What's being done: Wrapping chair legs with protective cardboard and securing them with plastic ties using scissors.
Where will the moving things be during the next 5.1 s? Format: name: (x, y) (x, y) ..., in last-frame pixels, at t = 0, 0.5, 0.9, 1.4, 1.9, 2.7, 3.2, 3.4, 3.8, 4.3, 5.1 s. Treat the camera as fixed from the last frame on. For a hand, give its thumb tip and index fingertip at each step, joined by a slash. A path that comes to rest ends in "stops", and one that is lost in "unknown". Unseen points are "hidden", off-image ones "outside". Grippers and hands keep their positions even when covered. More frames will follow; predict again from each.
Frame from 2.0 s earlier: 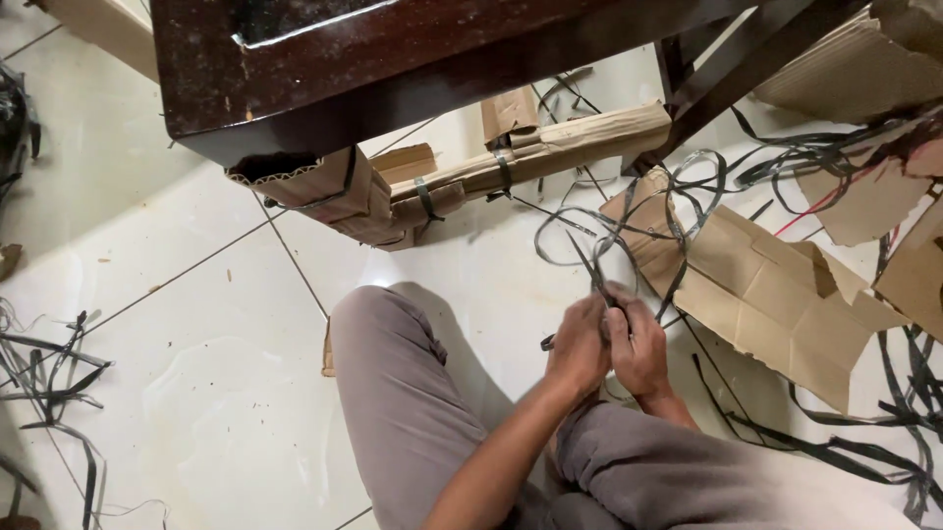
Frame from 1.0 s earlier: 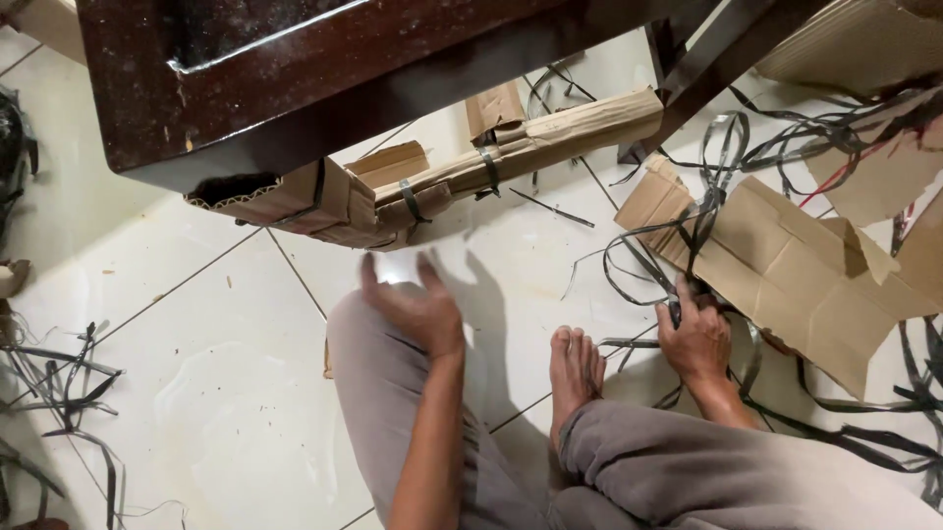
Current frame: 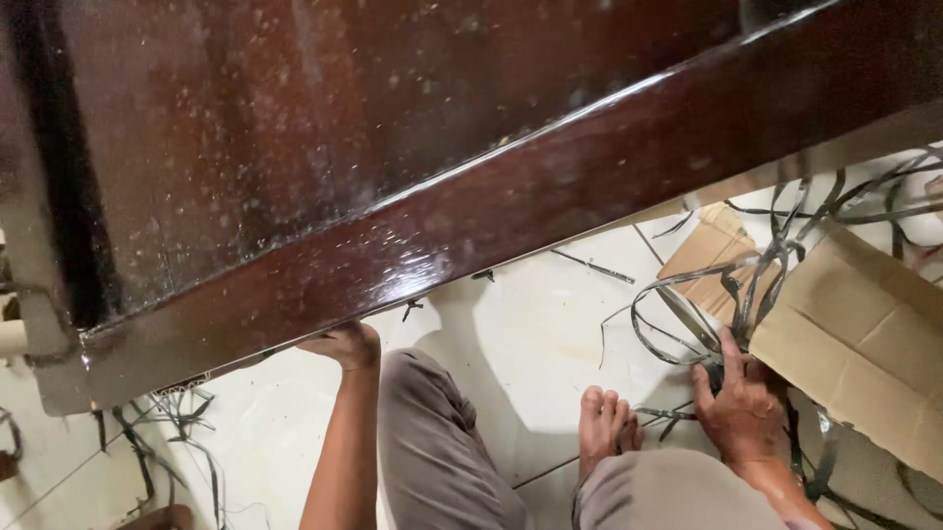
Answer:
dark wooden chair: (427, 162) (427, 162) (427, 162) (466, 76) (436, 96) (449, 176) (418, 198) (400, 200) (388, 214) (360, 222) (559, 245)
scissors with black and red handles: (698, 327) (686, 332) (687, 332) (693, 350) (731, 356) (642, 388) (593, 350) (581, 345) stops
left hand: (317, 295)/(275, 291) (367, 294)/(350, 271) (362, 338)/(359, 316) (364, 331)/(346, 309) (360, 358)/(335, 330) (370, 359)/(323, 342) (350, 346)/(299, 323) (344, 340)/(302, 324) (344, 329)/(310, 325) (349, 314)/(313, 306) (540, 305)/(560, 290)
right hand: (698, 370)/(727, 330) (691, 364)/(720, 325) (687, 362)/(716, 323) (689, 383)/(710, 328) (745, 398)/(751, 351) (692, 413)/(680, 371) (629, 370)/(619, 337) (610, 359)/(591, 330) (569, 270)/(566, 253) (561, 315)/(548, 298) (569, 351)/(563, 345)

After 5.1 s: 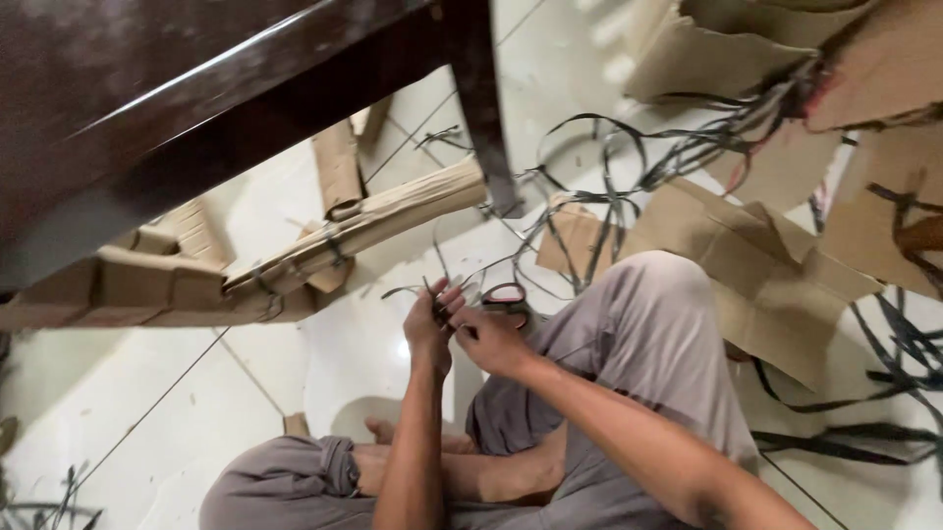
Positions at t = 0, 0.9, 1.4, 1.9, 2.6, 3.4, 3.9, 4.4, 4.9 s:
black plastic tie: hidden hidden hidden hidden (750, 385) (619, 387) (586, 362) (480, 311) (421, 321)
tangled bunch of black plastic strapping: (891, 375) (891, 375) (891, 375) (891, 375) outside (939, 397) (912, 403) (821, 397) (730, 359)
left hand: (424, 293)/(443, 283) (532, 285)/(541, 302) (507, 284)/(521, 299) (565, 318)/(534, 287) (576, 323)/(544, 280) (601, 358)/(634, 370) (526, 322)/(561, 326) (441, 297)/(465, 288) (387, 303)/(397, 298)
right hand: (455, 331)/(451, 328) (541, 290)/(538, 293) (531, 304)/(533, 302) (652, 328)/(644, 320) (733, 396)/(723, 399) (667, 476)/(675, 481) (787, 464)/(786, 450) (722, 406)/(745, 353) (485, 319)/(479, 326)

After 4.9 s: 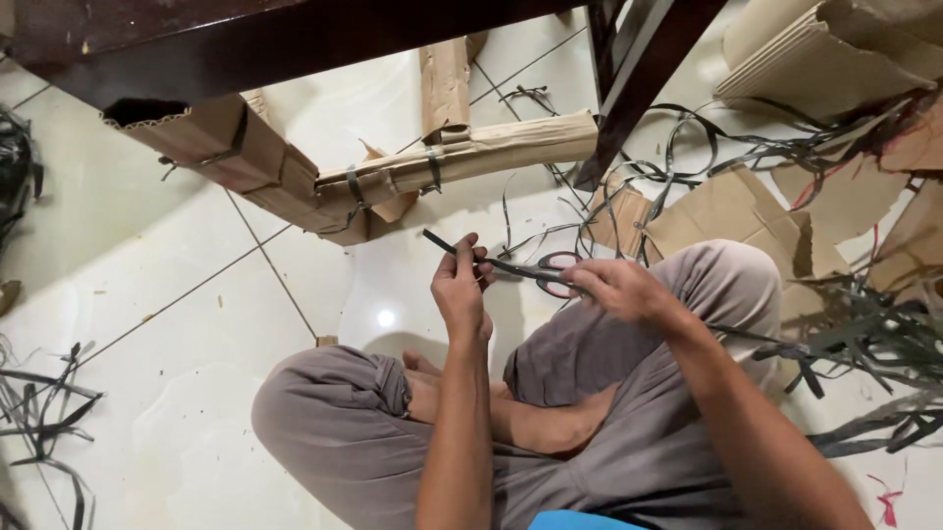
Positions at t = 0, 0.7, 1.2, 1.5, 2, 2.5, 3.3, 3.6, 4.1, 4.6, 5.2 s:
scissors with black and red handles: (548, 275) (542, 254) (540, 248) (521, 260) (652, 281) (620, 388) (567, 313) (527, 293) (534, 287) stops
black plastic tie: (501, 265) (520, 275) (531, 254) (520, 264) (534, 267) (527, 260) (467, 244) (456, 235) (544, 218) (545, 230) (533, 262)
tangled bunch of black plastic strapping: (869, 339) (853, 336) (858, 338) (843, 337) (848, 336) (850, 321) (849, 336) stops
left hand: (468, 242)/(475, 239) (604, 314)/(599, 304) (682, 336)/(680, 323) (645, 323)/(645, 322) (606, 279)/(606, 277) (594, 266)/(592, 267) (521, 249)/(532, 259) (510, 250)/(518, 251) (579, 285)/(578, 287) (556, 241)/(550, 230) (540, 246)/(518, 241)
right hand: (572, 273)/(560, 280) (574, 265)/(556, 236) (580, 257)/(561, 233) (554, 275)/(544, 240) (663, 317)/(639, 292) (638, 419)/(607, 388) (571, 333)/(572, 304) (543, 303)/(535, 296) (562, 231)/(550, 224) (550, 251)/(549, 245) (542, 254)/(533, 245)

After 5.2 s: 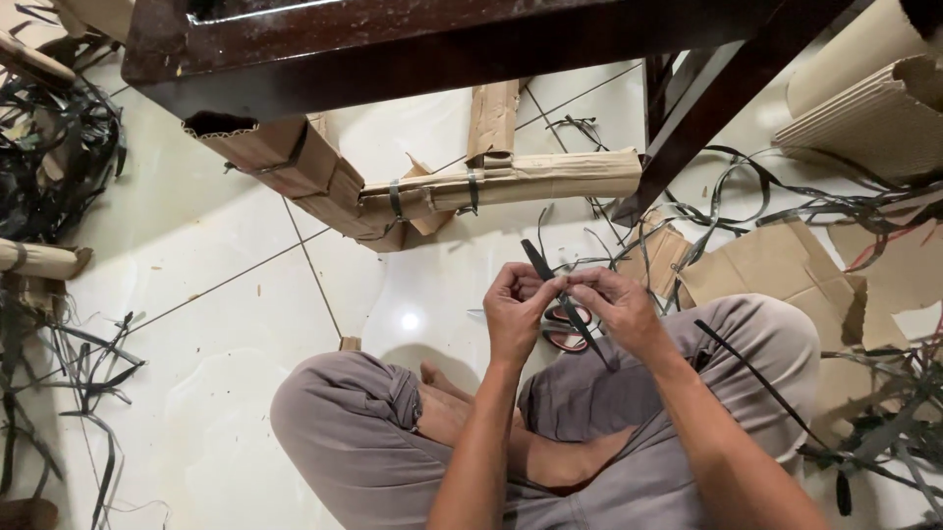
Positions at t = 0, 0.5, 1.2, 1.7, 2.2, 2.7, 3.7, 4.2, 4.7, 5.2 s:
black plastic tie: (560, 294) (581, 282) (586, 278) (586, 275) (600, 271) (707, 281) (600, 244) (577, 222) (569, 230) (576, 211)
black plastic tie: hidden hidden hidden hidden hidden (479, 322) (442, 299) stops
left hand: (569, 280)/(547, 271) (594, 291)/(580, 289) (589, 288)/(583, 284) (578, 281)/(576, 284) (571, 281)/(571, 283) (397, 287)/(403, 293) (578, 236)/(570, 193) (575, 196)/(576, 145) (600, 167)/(601, 146) (598, 162)/(596, 153)
right hand: (570, 288)/(562, 278) (588, 286)/(585, 287) (585, 285)/(583, 281) (580, 289)/(578, 283) (598, 280)/(588, 283) (743, 238)/(753, 246) (608, 243)/(611, 244) (588, 188)/(590, 175) (589, 180)/(584, 165) (595, 210)/(604, 208)

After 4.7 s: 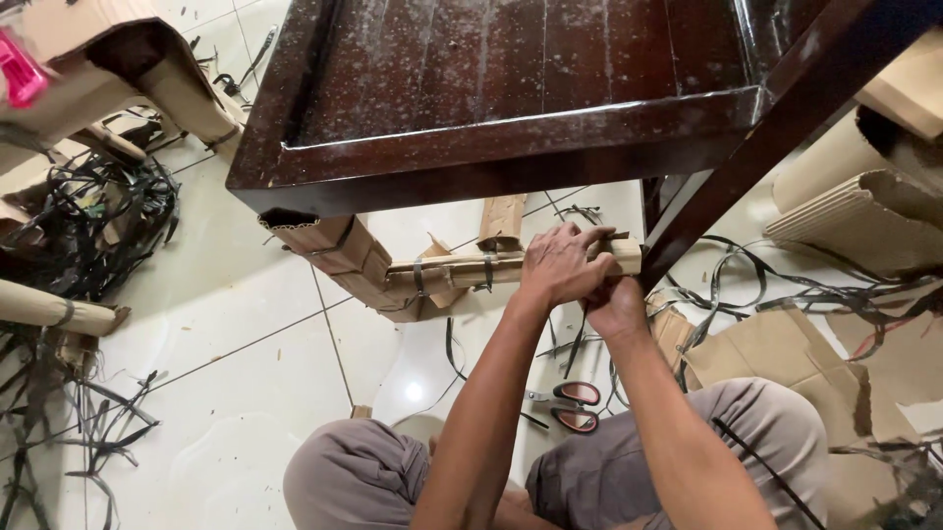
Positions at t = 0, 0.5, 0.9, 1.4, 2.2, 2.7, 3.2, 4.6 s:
black plastic tie: (582, 309) (588, 292) (598, 244) (597, 258) (599, 263) (600, 264) (597, 266) (599, 272)
left hand: (609, 256)/(610, 237) (608, 250)/(605, 242) (597, 242)/(598, 241) (592, 264)/(595, 294) (586, 277)/(604, 287) (585, 279)/(603, 279) (585, 275)/(603, 276) (597, 289)/(611, 291)
right hand: (599, 264)/(594, 251) (606, 291)/(614, 290) (595, 238)/(580, 243) (595, 244)/(589, 258) (610, 245)/(602, 269) (611, 279)/(600, 290) (605, 299)/(596, 298) (618, 314)/(613, 305)

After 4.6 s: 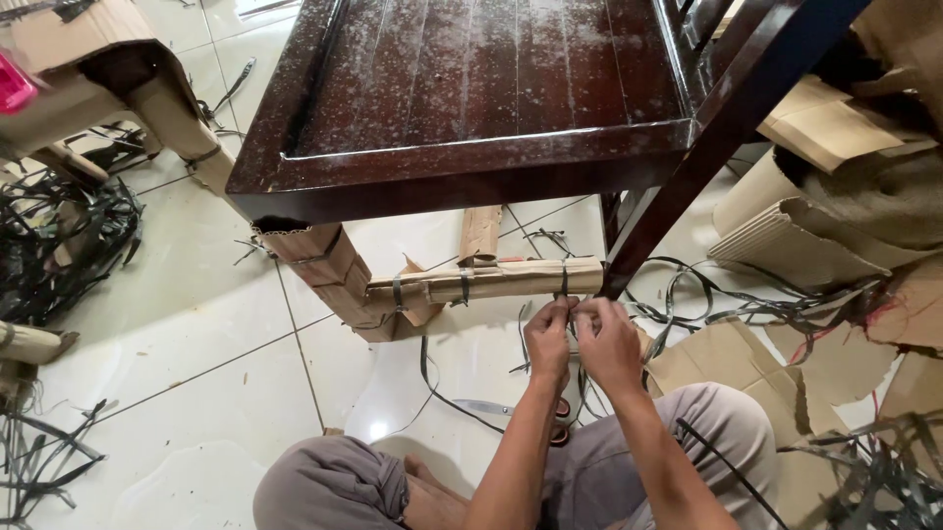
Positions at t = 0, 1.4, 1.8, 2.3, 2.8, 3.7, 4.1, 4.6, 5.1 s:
left hand: (563, 298)/(575, 300) (562, 316)/(563, 306) (570, 300)/(568, 309) (576, 291)/(576, 293) (568, 291)/(564, 287) (558, 301)/(540, 292) (560, 296)/(562, 301) (556, 291)/(570, 299) (570, 285)/(576, 305)
right hand: (582, 320)/(578, 312) (572, 301)/(567, 298) (576, 303)/(566, 292) (567, 307)/(564, 298) (567, 297)/(564, 294) (574, 301)/(561, 298) (577, 302)/(565, 300) (575, 311)/(573, 308) (577, 297)/(566, 294)

